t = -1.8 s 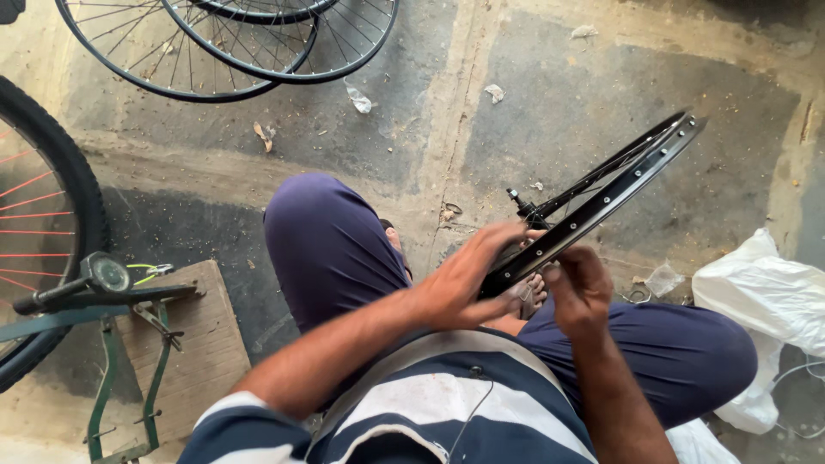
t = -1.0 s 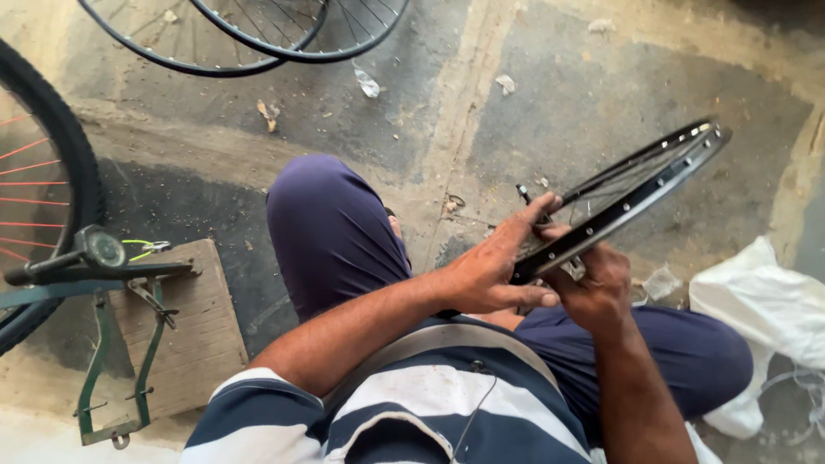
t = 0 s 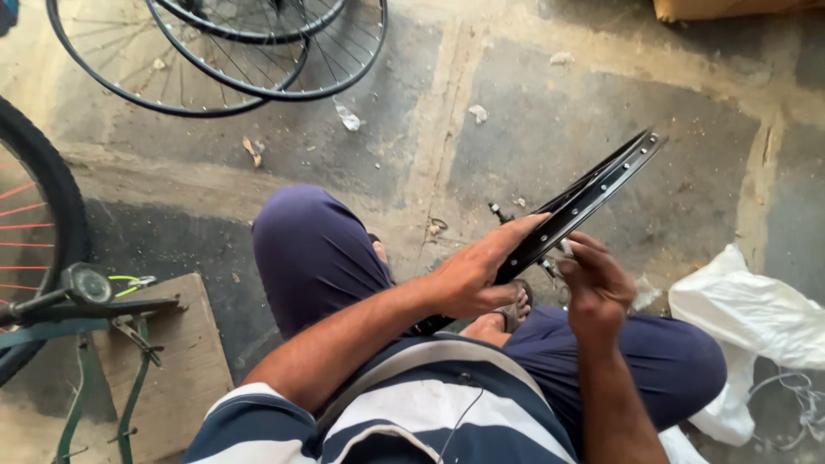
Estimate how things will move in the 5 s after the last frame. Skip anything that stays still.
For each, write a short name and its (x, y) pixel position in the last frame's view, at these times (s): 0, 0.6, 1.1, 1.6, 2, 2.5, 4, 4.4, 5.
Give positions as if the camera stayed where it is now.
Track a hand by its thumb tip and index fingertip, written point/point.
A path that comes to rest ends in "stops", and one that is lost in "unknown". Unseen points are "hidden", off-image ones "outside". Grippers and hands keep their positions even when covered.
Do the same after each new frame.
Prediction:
black spoked bicycle wheel: (567, 217) (581, 219) (580, 219) (579, 214) (577, 211) (585, 218) (581, 219) (576, 217) (573, 214)
small metal spoke wrench: (565, 247) (555, 274) (557, 269) (559, 264) (560, 259) hidden hidden (557, 265) (554, 256)
left hand: (517, 294)/(545, 212) (525, 318)/(520, 219) (508, 311)/(520, 214) (505, 304)/(509, 205) (508, 303)/(508, 206) (518, 312)/(517, 213) (508, 309)/(507, 215) (505, 307)/(506, 215) (504, 304)/(505, 211)
right hand: (564, 264)/(571, 247) (530, 251)/(553, 268) (525, 263)/(540, 227) (527, 226)/(541, 210) (528, 233)/(555, 236) (561, 276)/(551, 236) (537, 277)/(517, 243) (518, 255)/(532, 236) (553, 246)/(537, 219)

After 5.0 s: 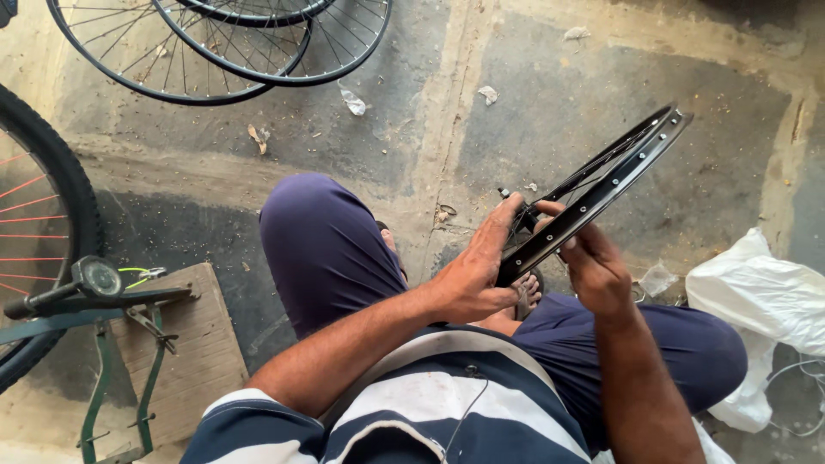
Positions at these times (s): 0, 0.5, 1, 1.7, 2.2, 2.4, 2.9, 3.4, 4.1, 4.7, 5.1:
black spoked bicycle wheel: (588, 200) (589, 199) (589, 200) (562, 209) (595, 209) (596, 208) (597, 215) (600, 218) (608, 220) (605, 212) (599, 208)
small metal spoke wrench: (567, 244) (564, 253) (563, 251) (575, 214) hidden hidden hidden hidden hidden (576, 270) (576, 267)
left hand: (515, 293)/(516, 198) (516, 292)/(512, 197) (522, 290)/(514, 197) (574, 245)/(580, 149) (511, 293)/(541, 215) (512, 294)/(534, 209) (523, 306)/(530, 210) (521, 310)/(531, 212) (529, 315)/(535, 217) (532, 311)/(532, 212) (527, 306)/(523, 207)
right hand: (565, 233)/(549, 205) (522, 234)/(555, 239) (539, 261)/(540, 225) (551, 233)/(549, 222) (563, 252)/(571, 234) (569, 236)/(550, 218) (539, 235)/(568, 246) (572, 272)/(556, 240) (539, 233)/(560, 217) (537, 242)/(567, 256) (554, 260)/(551, 240)

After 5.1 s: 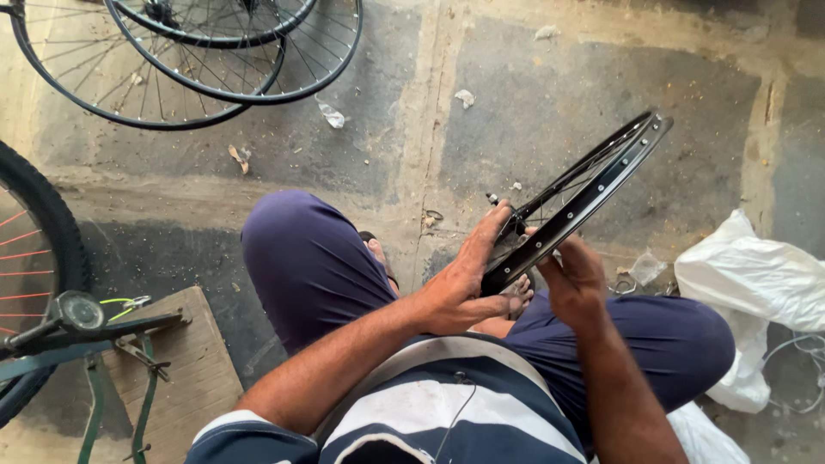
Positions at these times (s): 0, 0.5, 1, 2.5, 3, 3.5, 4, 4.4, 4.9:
black spoked bicycle wheel: (576, 204) (575, 206) (575, 206) (574, 205) (574, 204) (574, 207) (538, 205) (565, 199) (572, 200)
small metal spoke wrench: (560, 263) (560, 260) hidden (553, 261) (552, 262) (552, 262) (534, 234) (544, 245) (554, 257)
left hand: (514, 306)/(502, 208) (514, 310)/(504, 212) (511, 308)/(501, 209) (511, 309)/(499, 208) (514, 311)/(500, 209) (511, 312)/(501, 214) (533, 249)/(553, 161) (508, 283)/(514, 198) (519, 300)/(508, 205)
right hand: (540, 258)/(535, 238) (525, 245)/(539, 224) (554, 252)/(544, 222) (526, 271)/(526, 230) (548, 260)/(547, 237) (509, 239)/(548, 242) (544, 242)/(543, 223) (550, 227)/(539, 213) (521, 256)/(542, 247)

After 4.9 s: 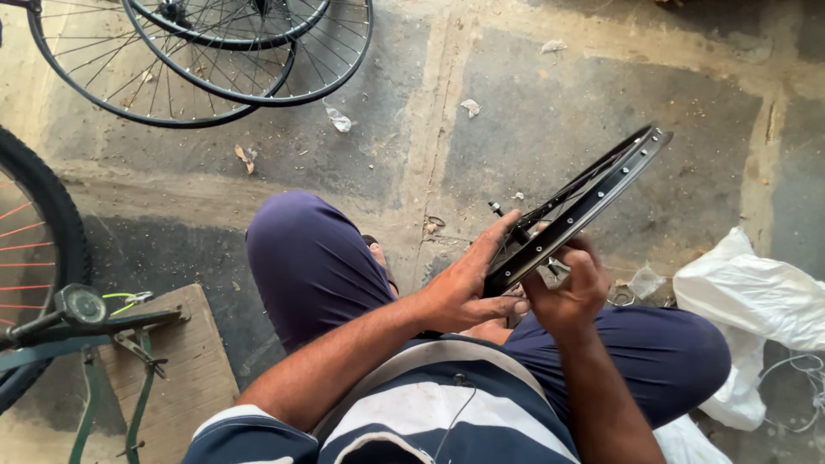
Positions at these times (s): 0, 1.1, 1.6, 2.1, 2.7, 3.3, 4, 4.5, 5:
black spoked bicycle wheel: (575, 211) (545, 214) (554, 209) (552, 209) (551, 185) (545, 190) (568, 220) stops
left hand: (519, 309)/(511, 214) (490, 291)/(491, 201) (497, 294)/(493, 204) (489, 289)/(491, 203) (502, 231)/(495, 163) (481, 233)/(485, 177) (502, 305)/(498, 210) stops
right hand: (523, 265)/(543, 257) (517, 258)/(504, 223) (518, 253)/(531, 235) (515, 242)/(533, 213) (512, 201)/(504, 182) (494, 214)/(513, 213) (539, 258)/(537, 229) (536, 256)/(527, 231) (514, 240)/(544, 254)

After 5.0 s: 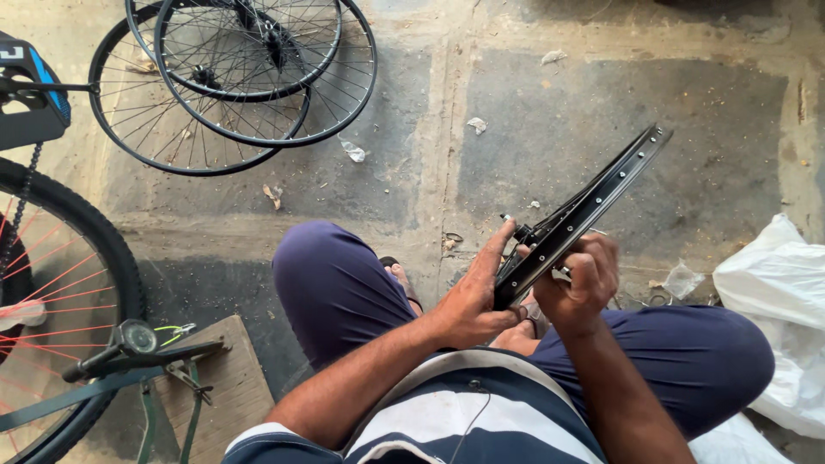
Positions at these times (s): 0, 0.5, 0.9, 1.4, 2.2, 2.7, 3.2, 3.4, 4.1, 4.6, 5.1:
black spoked bicycle wheel: (576, 219) (553, 229) (576, 220) (568, 222) (590, 226) (591, 227) (588, 221) (581, 218) (584, 218) (583, 219) (552, 230)
small metal spoke wrench: (561, 273) (561, 249) (558, 261) (555, 276) hidden hidden (566, 278) (568, 270) (571, 274) (567, 274) (558, 249)
left hand: (519, 314)/(505, 223) (542, 272)/(564, 190) (526, 301)/(526, 219) (512, 308)/(513, 221) (525, 322)/(516, 226) (533, 327)/(518, 227) (536, 320)/(519, 224) (531, 319)/(509, 221) (530, 316)/(513, 222) (530, 316)/(515, 223) (549, 264)/(566, 178)
right hand: (524, 248)/(555, 260) (575, 260)/(582, 245) (570, 252)/(552, 237) (534, 273)/(547, 255) (527, 275)/(519, 245) (562, 285)/(537, 251) (535, 248)/(566, 260) (542, 260)/(550, 250) (541, 261)/(552, 251) (528, 251)/(556, 249) (571, 256)/(568, 243)

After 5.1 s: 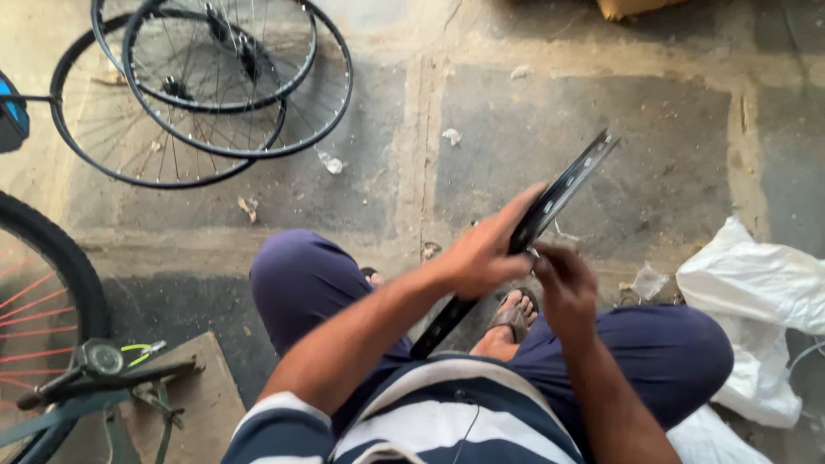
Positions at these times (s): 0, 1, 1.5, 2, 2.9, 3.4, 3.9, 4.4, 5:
black spoked bicycle wheel: (526, 235) (557, 223) (556, 226) (552, 226) (550, 221) (546, 220) (530, 230) (547, 221) (556, 222)
small metal spoke wrench: (532, 254) (551, 274) (548, 279) (546, 277) (542, 273) (545, 266) hidden hidden (547, 284)
left hand: (525, 267)/(537, 184) (505, 320)/(496, 234) (498, 320)/(486, 231) (493, 318)/(481, 229) (497, 317)/(483, 230) (497, 313)/(481, 229) (556, 239)/(558, 158) (498, 305)/(489, 227) (505, 319)/(495, 233)
right hand: (545, 260)/(542, 247) (536, 280)/(537, 259) (516, 262)/(541, 251) (496, 248)/(504, 233) (514, 260)/(531, 258) (503, 258)/(521, 240) (541, 245)/(538, 247) (532, 259)/(515, 245) (523, 272)/(524, 260)

